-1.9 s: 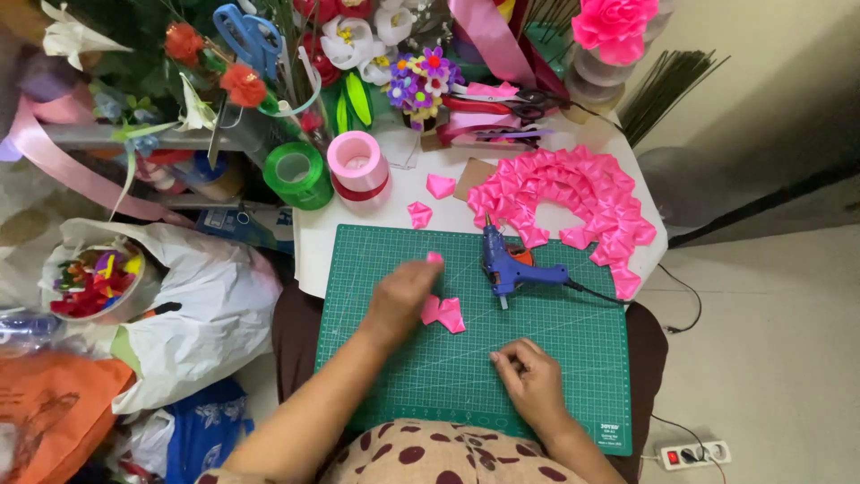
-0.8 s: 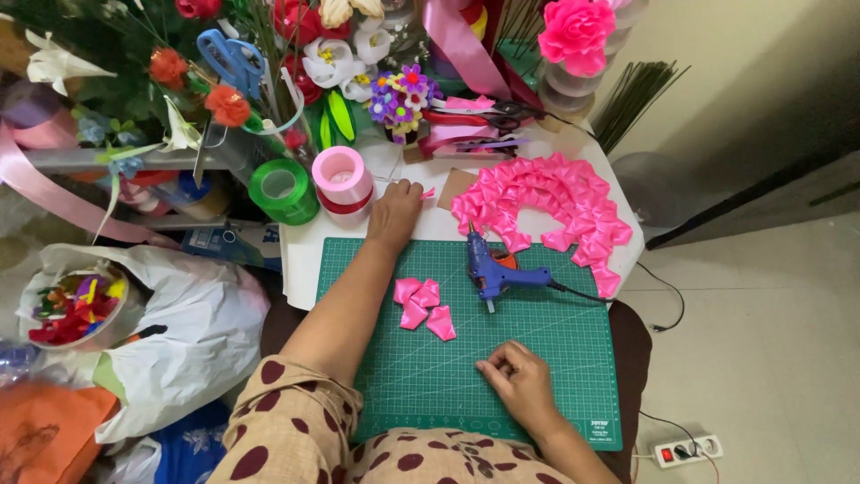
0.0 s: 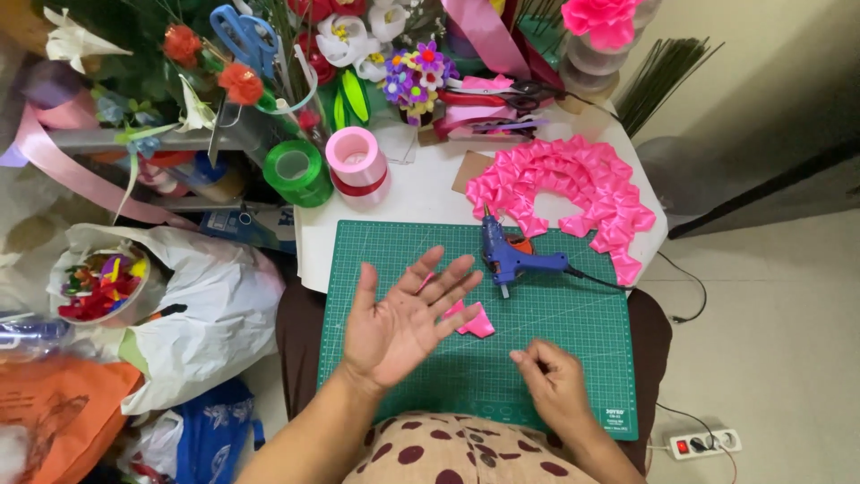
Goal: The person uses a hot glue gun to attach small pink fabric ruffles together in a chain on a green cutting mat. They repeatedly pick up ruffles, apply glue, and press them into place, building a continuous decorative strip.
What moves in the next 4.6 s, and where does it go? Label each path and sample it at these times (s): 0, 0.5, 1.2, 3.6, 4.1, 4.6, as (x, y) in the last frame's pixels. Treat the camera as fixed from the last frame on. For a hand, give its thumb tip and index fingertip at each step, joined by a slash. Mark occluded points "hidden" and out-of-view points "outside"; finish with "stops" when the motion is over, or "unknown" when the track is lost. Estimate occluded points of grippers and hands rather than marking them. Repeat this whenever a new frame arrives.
left hand: (367, 263)/(442, 253) (374, 287)/(459, 275) (351, 326)/(432, 265) (394, 252)/(474, 247) (414, 265)/(479, 253) (427, 271)/(487, 273)
right hand: (514, 352)/(537, 378) (508, 317)/(506, 294) (529, 295)/(523, 331) (415, 341)/(409, 328) (434, 282)/(427, 268) (437, 278)/(427, 276)

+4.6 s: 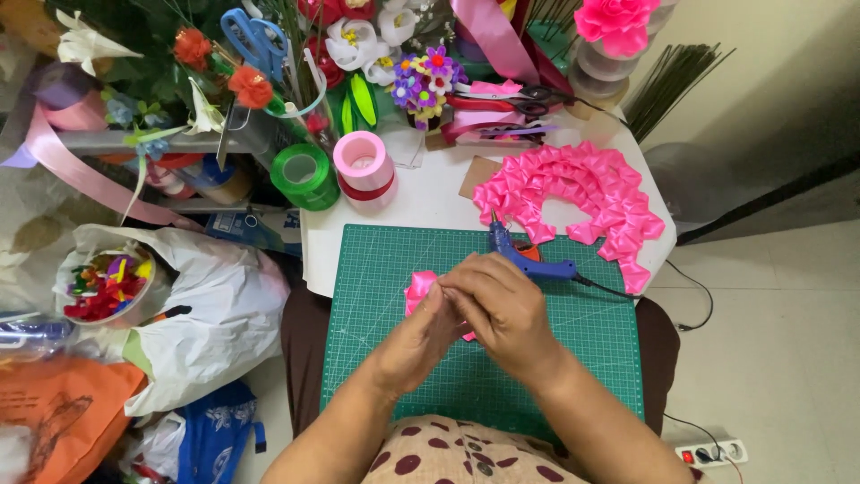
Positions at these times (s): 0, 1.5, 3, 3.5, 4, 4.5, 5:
left hand: (436, 277)/(496, 280) (412, 271)/(393, 247) (442, 281)/(437, 282) (426, 276)/(437, 283) (446, 322)/(449, 318) (449, 330)/(414, 272) (430, 298)/(421, 270)
right hand: (446, 285)/(436, 283) (511, 265)/(476, 285) (512, 311)/(470, 262) (495, 323)/(457, 272) (488, 312)/(468, 282) (503, 358)/(502, 330) (492, 347)/(496, 320)

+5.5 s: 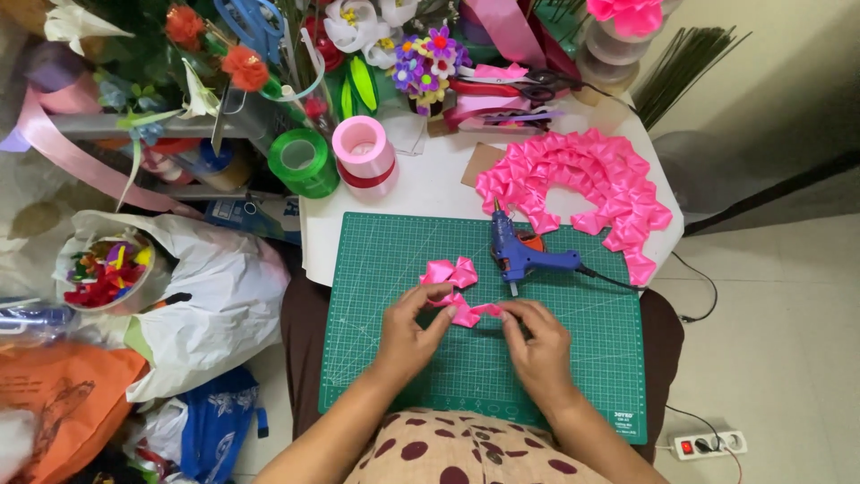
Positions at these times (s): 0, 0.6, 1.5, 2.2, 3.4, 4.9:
blue hot glue gun: (519, 255) (514, 254) (541, 331) (537, 327) (536, 329) (512, 254)
pink folded ribbon ruffle: (456, 308) (452, 285) (444, 271) (442, 277) (441, 276) (390, 264)
pink folded ribbon ruffle: (481, 312) (461, 315) stops
left hand: (455, 310)/(453, 289) (451, 292)/(444, 276) (453, 275)/(447, 271) (459, 287)/(452, 273) (458, 287)/(449, 280) (407, 271)/(399, 256)
right hand: (501, 314)/(497, 308) (548, 270)/(533, 237) (537, 351)/(541, 326) (535, 346)/(539, 328) (532, 347)/(539, 335) (514, 298)/(497, 270)

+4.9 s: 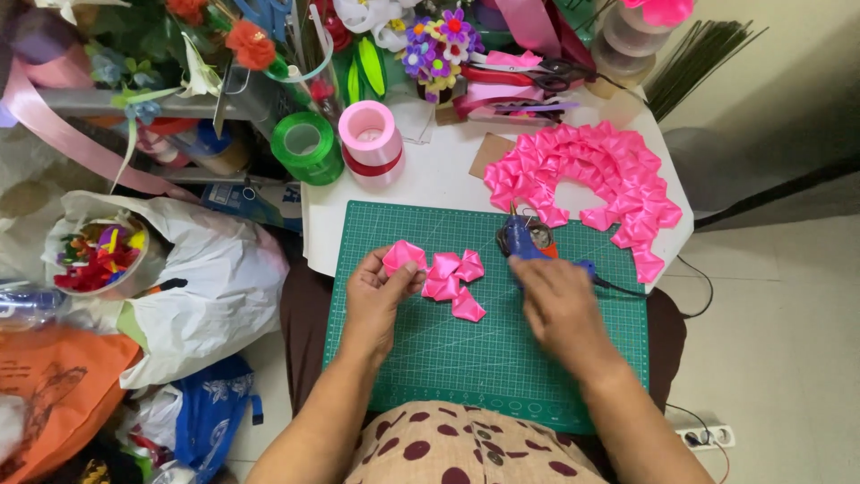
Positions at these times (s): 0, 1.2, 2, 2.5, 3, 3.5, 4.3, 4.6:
pink folded ribbon ruffle: (404, 259) (425, 269) (447, 283) (449, 284) (449, 285) (450, 288) (462, 282) (460, 282)
pink folded ribbon ruffle: (468, 307) (484, 310) (487, 286) (488, 286) (488, 288) (491, 296) stops
left hand: (415, 265)/(407, 249) (438, 273)/(433, 266) (459, 281)/(450, 284) (462, 285)/(451, 285) (475, 293)/(454, 280) (475, 300)/(445, 272) (482, 307)/(450, 264) (491, 313)/(469, 287)
right hand: (523, 295)/(507, 266) (472, 311)/(479, 301) (475, 286)/(495, 268) (476, 287)/(496, 269) (476, 286)/(495, 272) (472, 296)/(489, 264) (483, 289)/(502, 269) (478, 291)/(494, 270)

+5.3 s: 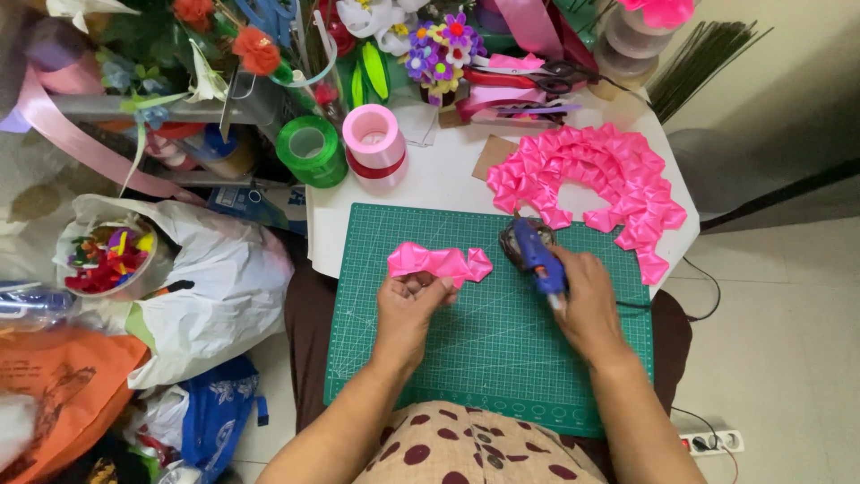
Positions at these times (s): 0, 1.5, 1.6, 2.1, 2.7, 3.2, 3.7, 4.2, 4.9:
blue hot glue gun: (542, 261) (527, 322) (526, 321) (524, 244) (532, 250) stops
pink folded ribbon ruffle: (408, 259) (406, 258) (405, 256) (384, 254) (372, 256) (395, 267) (408, 272) (418, 277) (421, 280)
pink folded ribbon ruffle: (447, 263) (447, 256) (445, 255) (424, 251) (410, 251) (436, 265) (449, 270) (461, 278) (464, 282)
pink folded ribbon ruffle: (478, 265) (478, 265) (478, 265) (478, 265) (476, 276) (495, 319) stops
left hand: (453, 278)/(436, 269) (452, 270)/(437, 257) (450, 269)/(435, 258) (431, 264)/(413, 256) (419, 262)/(402, 255) (436, 275)/(431, 267) (457, 282)/(437, 273) (467, 292)/(449, 277) (472, 297)/(456, 282)
right hand: (553, 286)/(552, 253) (519, 335)/(528, 328) (518, 333)/(527, 323) (543, 264)/(539, 229) (470, 313)/(463, 298) (486, 323)/(500, 312) (485, 312)/(484, 306) (476, 310)/(477, 311) (476, 306)/(477, 311)

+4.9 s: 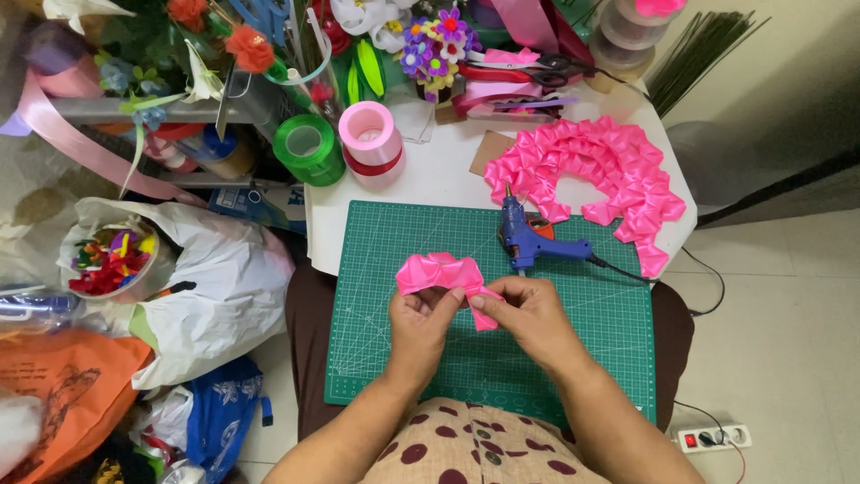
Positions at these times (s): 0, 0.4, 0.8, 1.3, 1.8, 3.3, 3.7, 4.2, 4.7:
blue hot glue gun: (528, 242) (528, 242) (528, 242) (528, 242) (519, 238) (513, 312) (521, 282) (517, 239) (528, 247)
pink folded ribbon ruffle: (417, 273) (414, 277) (420, 275) (428, 270) (382, 262) (370, 262) (362, 263) (325, 263) (327, 267)
pink folded ribbon ruffle: (460, 274) (457, 276) (463, 277) (466, 275) (417, 249) (396, 246) (390, 244) (353, 242) (353, 244)
pink folded ribbon ruffle: (484, 308) (481, 308) (480, 309) (481, 307) (449, 269) (431, 253) (427, 252) (389, 246) (388, 249)
left hand: (467, 289)/(452, 275) (476, 291)/(455, 272) (472, 293)/(450, 265) (486, 318)/(467, 297) (449, 284)/(429, 277) (437, 270)/(419, 266) (431, 266)/(409, 265) (396, 260)/(364, 260) (395, 261)/(366, 259)
right hand: (472, 299)/(473, 303) (470, 304)/(474, 291) (475, 296)/(475, 292) (477, 293)/(477, 287) (550, 261)/(540, 219) (508, 327)/(515, 317) (516, 294)/(528, 275) (541, 263)/(531, 226) (422, 284)/(434, 271)

